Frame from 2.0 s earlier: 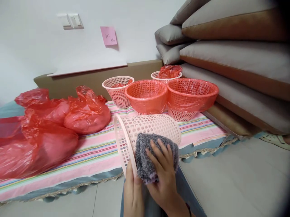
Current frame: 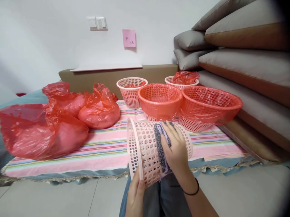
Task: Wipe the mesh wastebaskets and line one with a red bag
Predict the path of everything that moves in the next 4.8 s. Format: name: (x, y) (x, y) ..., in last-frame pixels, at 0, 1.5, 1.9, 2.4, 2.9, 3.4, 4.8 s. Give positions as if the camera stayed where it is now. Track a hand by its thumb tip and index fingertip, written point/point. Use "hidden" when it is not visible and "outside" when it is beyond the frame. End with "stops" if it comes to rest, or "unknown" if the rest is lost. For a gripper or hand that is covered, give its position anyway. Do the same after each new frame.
pink mesh wastebasket: (158, 149) hidden (163, 144) (167, 143) (166, 143) (165, 144) (166, 146)
gray and purple cleaning cloth: (164, 143) (166, 142) (172, 138) (153, 136) (160, 127) (153, 132) (174, 143)
right hand: (163, 137)/(161, 124) (163, 146)/(161, 131) (170, 135)/(169, 124) (151, 136)/(149, 122) (158, 125)/(154, 116) (148, 130)/(145, 118) (171, 145)/(171, 132)

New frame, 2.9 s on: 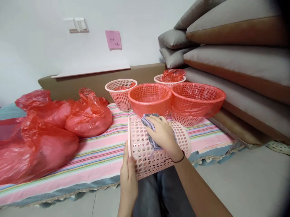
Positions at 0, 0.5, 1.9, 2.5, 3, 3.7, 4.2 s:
gray and purple cleaning cloth: (152, 128) (145, 135) (167, 143) (147, 152) (187, 146) (182, 141) (147, 143)
right hand: (149, 127)/(145, 117) (140, 133)/(136, 121) (165, 145)/(163, 132) (144, 163)/(140, 148) (187, 142)/(190, 132) (180, 138)/(179, 127) (146, 144)/(142, 129)

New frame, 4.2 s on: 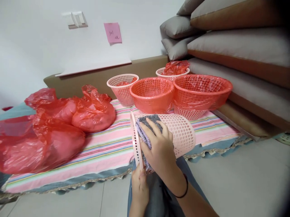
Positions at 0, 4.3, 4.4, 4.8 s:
pink mesh wastebasket: (162, 139) hidden hidden (165, 145)
gray and purple cleaning cloth: (149, 136) (183, 132) (179, 133) (159, 135)
right hand: (148, 137)/(143, 122) (179, 125)/(175, 118) (176, 127)/(172, 118) (163, 137)/(155, 122)

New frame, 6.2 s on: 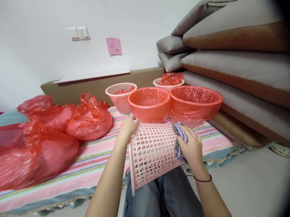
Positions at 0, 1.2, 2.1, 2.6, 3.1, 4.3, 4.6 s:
gray and purple cleaning cloth: (181, 140) (155, 143) (149, 142) (149, 142) (149, 142) (151, 144) (178, 139)
right hand: (177, 135)/(177, 126) (155, 145)/(151, 131) (147, 141)/(142, 131) (148, 142)/(143, 131) (148, 143)/(143, 131) (151, 145)/(147, 132) (176, 134)/(175, 126)

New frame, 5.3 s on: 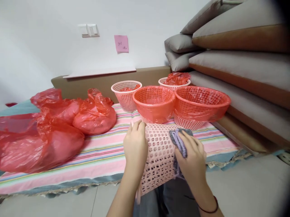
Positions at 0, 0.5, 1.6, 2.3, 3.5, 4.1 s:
pink mesh wastebasket: (163, 156) (159, 143) (159, 141) (160, 142) stops
gray and purple cleaning cloth: (180, 148) (170, 140) (178, 135) (178, 136) (153, 135) (154, 135)
left hand: (136, 134)/(145, 126) (133, 136)/(139, 123) (133, 133)/(139, 131) (131, 132)/(132, 123) (140, 131)/(141, 124) (142, 124)/(144, 124)
right hand: (176, 146)/(177, 134) (169, 142)/(168, 130) (174, 132)/(175, 122) (174, 131)/(176, 123) (147, 142)/(150, 125) (153, 146)/(151, 126)

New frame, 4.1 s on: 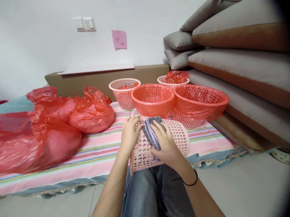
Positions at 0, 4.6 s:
pink mesh wastebasket: (159, 143) (154, 160)
gray and purple cleaning cloth: (154, 134) (233, 179)
left hand: (141, 123)/(143, 123) (160, 205)/(161, 193)
right hand: (153, 145)/(151, 125) (232, 175)/(229, 161)

